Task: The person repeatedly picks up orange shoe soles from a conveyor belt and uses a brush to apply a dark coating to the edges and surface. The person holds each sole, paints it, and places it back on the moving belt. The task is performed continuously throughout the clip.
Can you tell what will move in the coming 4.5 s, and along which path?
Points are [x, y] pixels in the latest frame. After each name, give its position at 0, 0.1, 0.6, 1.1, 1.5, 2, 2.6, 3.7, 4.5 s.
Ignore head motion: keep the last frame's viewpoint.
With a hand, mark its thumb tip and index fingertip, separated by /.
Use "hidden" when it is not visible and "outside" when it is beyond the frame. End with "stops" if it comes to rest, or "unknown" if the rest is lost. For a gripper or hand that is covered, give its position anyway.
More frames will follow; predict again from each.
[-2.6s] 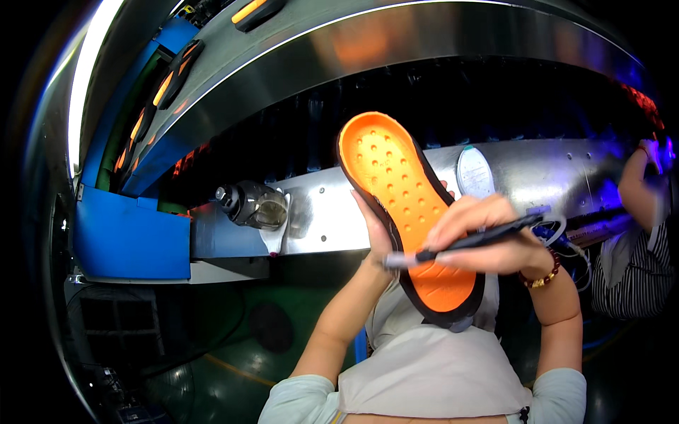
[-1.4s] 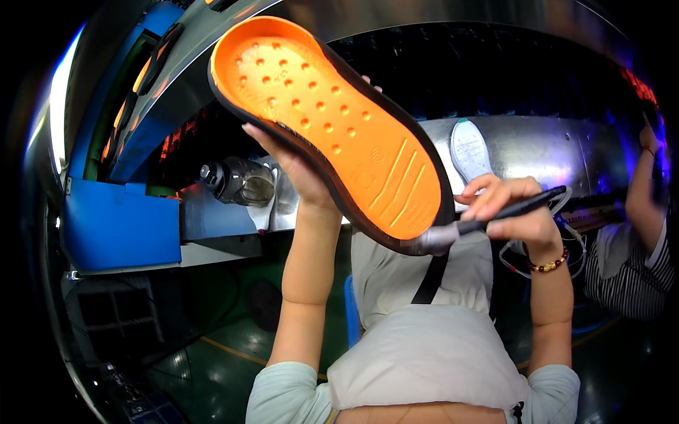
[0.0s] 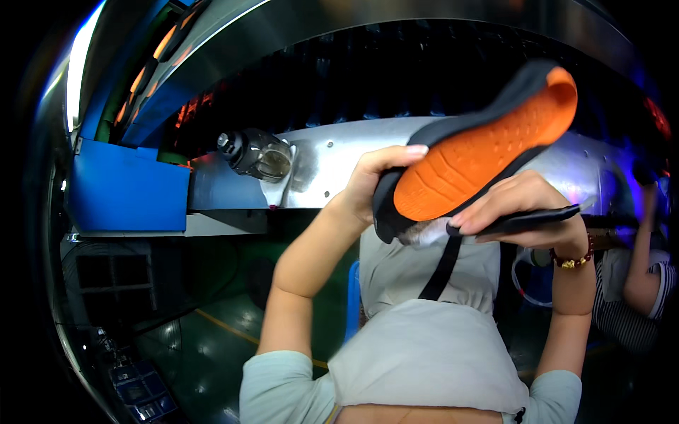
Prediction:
orange shoe sole with black rim: [477, 154] [467, 187] [446, 202] [434, 194] [437, 172] [415, 156] [419, 149] [433, 88] [465, 215]
black-handled brush with tube: [490, 224] [502, 222] [518, 240] [524, 227] [495, 177] [464, 230] [490, 181] [489, 214] [522, 258]
left hand: [404, 143]/[440, 153] [418, 163]/[443, 178] [390, 180]/[412, 190] [358, 180]/[376, 172] [381, 140]/[440, 136] [364, 141]/[420, 130] [345, 138]/[408, 112] [345, 159]/[398, 121] [436, 184]/[447, 208]
right hand: [483, 241]/[475, 225] [486, 245]/[477, 233] [504, 246]/[494, 239] [510, 241]/[504, 229] [484, 187]/[480, 172] [454, 221]/[452, 214] [477, 208]/[471, 191] [485, 231]/[483, 210] [510, 268]/[499, 263]

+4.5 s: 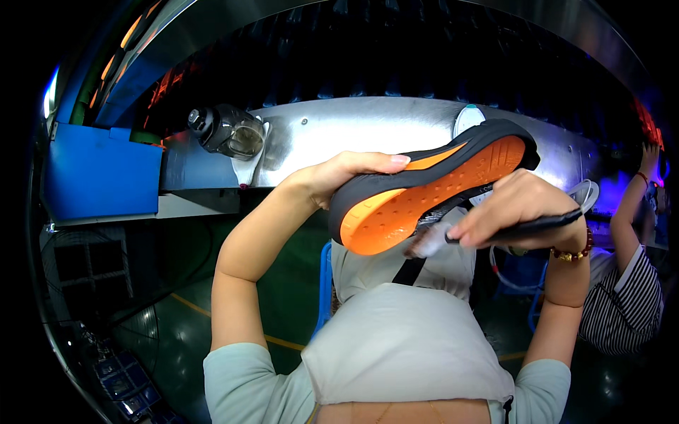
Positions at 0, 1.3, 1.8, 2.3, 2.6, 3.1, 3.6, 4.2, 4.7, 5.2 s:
orange shoe sole with black rim: [435, 189] [405, 171] [416, 147] [408, 143] [410, 144] [411, 143] [414, 144] [416, 138] [414, 140] [402, 135]
black-handled brush with tube: [493, 232] [527, 185] [461, 139] [475, 100] [437, 144] [430, 165] [436, 174] [463, 163] [463, 170] [455, 196]
left hand: [405, 156]/[417, 183] [321, 169]/[358, 172] [392, 149]/[411, 156] [374, 147]/[397, 150] [382, 148]/[404, 149] [391, 148]/[412, 150] [398, 149]/[417, 153] [403, 146]/[417, 143] [401, 146]/[415, 144] [384, 133]/[409, 138]
right hand: [481, 242]/[469, 236] [514, 199]/[508, 183] [436, 131]/[441, 151] [459, 86]/[458, 99] [428, 146]/[433, 122] [425, 177]/[427, 153] [432, 184]/[433, 160] [457, 157]/[447, 146] [461, 172]/[447, 159] [459, 212]/[445, 192]

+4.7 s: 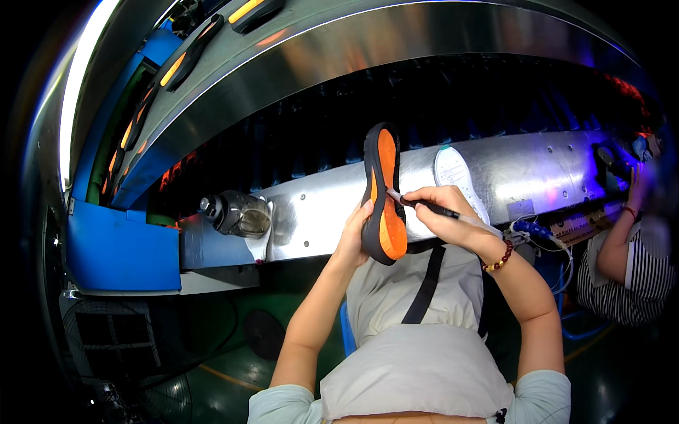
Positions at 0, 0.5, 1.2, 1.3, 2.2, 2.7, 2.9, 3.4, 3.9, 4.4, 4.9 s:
orange shoe sole with black rim: [384, 193] [372, 191] [397, 194] [391, 195] [389, 190] [384, 184] [382, 184] [391, 202] outside [318, 3] [318, 3]
black-handled brush with tube: [424, 206] [420, 230] [455, 159] [446, 189] [459, 184] [436, 224] [460, 208] [520, 192] [517, 201] [505, 207] [501, 202]
left hand: [370, 202]/[386, 196] [354, 194]/[378, 192] [352, 215]/[378, 204] [347, 216]/[375, 204] [356, 211]/[382, 194] [364, 204]/[387, 190] [357, 202]/[382, 187] [342, 231]/[370, 206] [298, 8]/[345, 10] outside outside
right hand: [421, 208]/[410, 201] [427, 243]/[410, 230] [446, 162]/[442, 154] [439, 192]/[432, 184] [458, 179]/[449, 176] [427, 226]/[423, 218] [461, 202]/[451, 202] [531, 194]/[524, 187] [526, 201]/[521, 194] [515, 208]/[511, 202] [508, 203]/[502, 193]

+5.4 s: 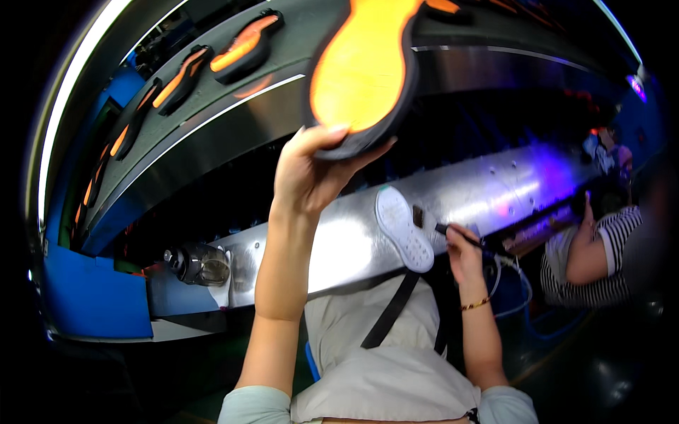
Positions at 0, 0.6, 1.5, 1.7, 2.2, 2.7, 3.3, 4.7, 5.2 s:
orange shoe sole with black rim: [366, 58] [331, 248] [342, 257] [336, 257] [311, 242] [287, 232] [289, 202] [336, 216] [349, 271]
black-handled brush with tube: [451, 233] [414, 229] [369, 221] [374, 270] [363, 261] [399, 267] [369, 277] [365, 275] [404, 277]
left hand: [334, 136]/[362, 114] [282, 244]/[328, 225] [280, 249]/[324, 222] [276, 248]/[319, 219] [246, 243]/[282, 206] [217, 232]/[254, 192] [235, 279]/[270, 229] [276, 229]/[304, 217] [308, 249]/[332, 255]
right hand: [449, 234]/[450, 226] [410, 230]/[407, 220] [353, 242]/[345, 229] [357, 279]/[348, 266] [369, 279]/[359, 268] [397, 292]/[385, 278] [376, 287]/[370, 272] [369, 302]/[356, 288] [393, 287]/[380, 284]

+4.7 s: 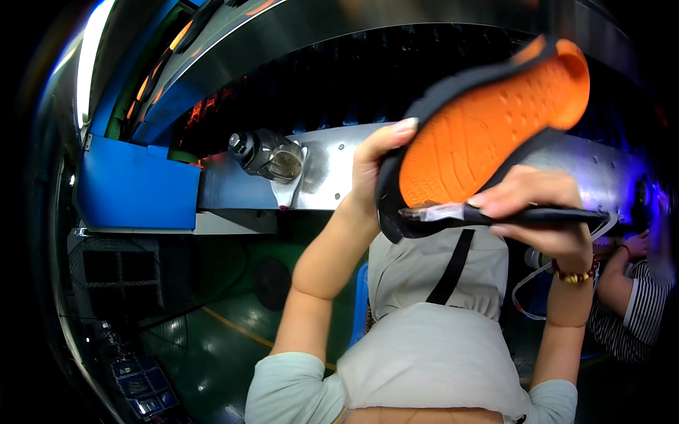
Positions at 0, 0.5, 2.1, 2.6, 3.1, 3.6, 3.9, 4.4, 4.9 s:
orange shoe sole with black rim: [483, 132] [462, 202] [439, 164] [432, 169] [386, 139] [372, 130] [369, 128] [467, 136] [468, 209]
black-handled brush with tube: [501, 215] [523, 232] [473, 203] [493, 232] [492, 225] [516, 222] [508, 220] [508, 241] [507, 246]
left hand: [403, 124]/[444, 120] [426, 161]/[446, 177] [383, 144]/[445, 136] [367, 150]/[433, 129] [316, 140]/[390, 89] [295, 137]/[365, 83] [297, 129]/[371, 84] [392, 160]/[437, 160] [444, 184]/[456, 204]
right hand: [491, 248]/[487, 228] [506, 238]/[496, 230] [464, 203]/[463, 196] [481, 232]/[476, 219] [482, 237]/[479, 224] [496, 246]/[494, 228] [501, 240]/[498, 223] [488, 259]/[484, 241] [498, 261]/[485, 255]

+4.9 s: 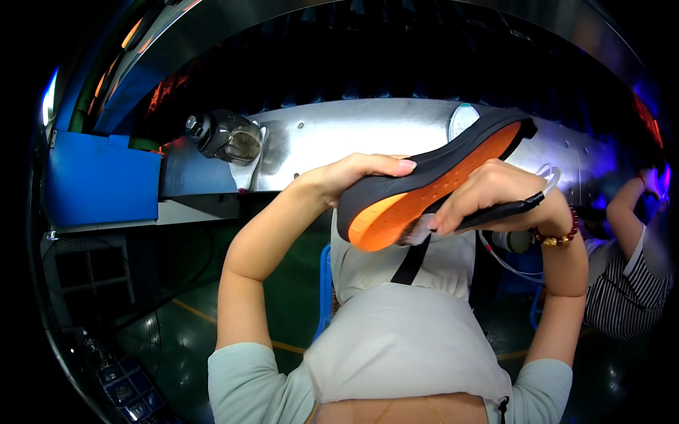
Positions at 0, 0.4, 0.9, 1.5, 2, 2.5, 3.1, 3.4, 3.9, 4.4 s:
orange shoe sole with black rim: [433, 182] [412, 182] [401, 180] [391, 181] [421, 150] [407, 154] [390, 144] [392, 142] [396, 141] [385, 133]
black-handled brush with tube: [475, 218] [491, 222] [495, 213] [522, 197] [440, 195] [436, 161] [450, 157] [445, 155] [436, 154] [421, 182]
left hand: [407, 155]/[419, 178] [377, 160]/[393, 181] [317, 171]/[354, 173] [310, 177]/[347, 174] [353, 153]/[388, 154] [365, 154]/[395, 153] [352, 151]/[385, 147] [358, 153]/[392, 152] [373, 157]/[399, 149] [367, 146]/[389, 144]
right hand: [466, 234]/[453, 228] [479, 229]/[471, 224] [492, 224]/[484, 218] [511, 209]/[500, 197] [438, 197]/[433, 187] [426, 168]/[435, 147] [451, 164]/[448, 147] [439, 165]/[439, 141] [448, 164]/[435, 143] [426, 196]/[423, 177]

